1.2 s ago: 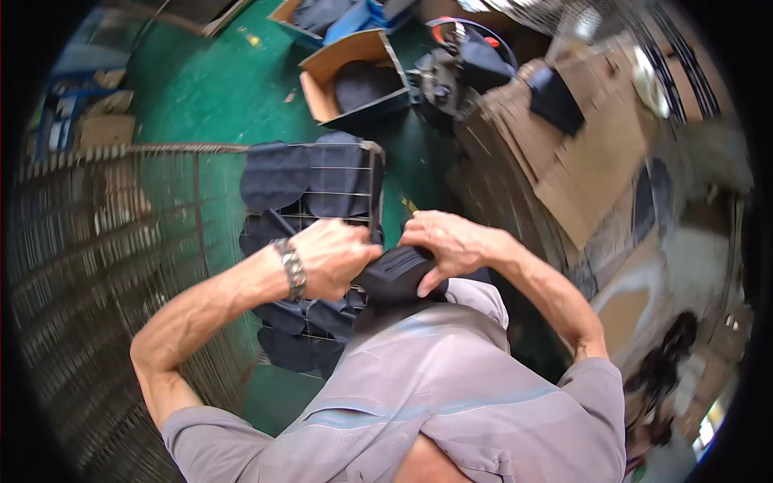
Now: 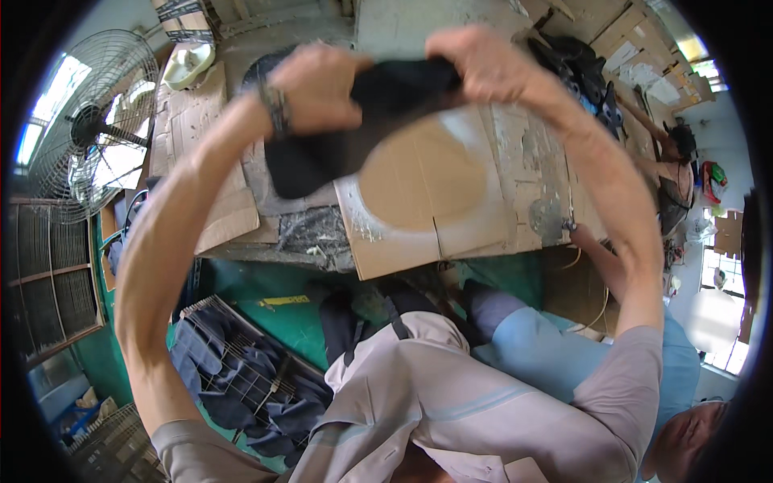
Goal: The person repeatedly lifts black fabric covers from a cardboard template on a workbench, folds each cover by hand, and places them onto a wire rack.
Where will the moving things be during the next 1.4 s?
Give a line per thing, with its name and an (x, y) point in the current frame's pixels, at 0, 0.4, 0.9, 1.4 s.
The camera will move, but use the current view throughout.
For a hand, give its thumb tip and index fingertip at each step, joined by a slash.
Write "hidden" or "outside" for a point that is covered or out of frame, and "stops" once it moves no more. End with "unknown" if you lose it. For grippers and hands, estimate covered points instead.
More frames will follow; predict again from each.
stack of black fabric covers: (368, 109) (476, 88) (427, 156) (427, 166)
left hand: (353, 109)/(363, 60) (440, 84)/(465, 69) (433, 206)/(440, 190) (435, 218)/(443, 200)
right hand: (446, 89)/(431, 63) (513, 92)/(505, 78) (467, 197)/(465, 193) (466, 200)/(464, 193)

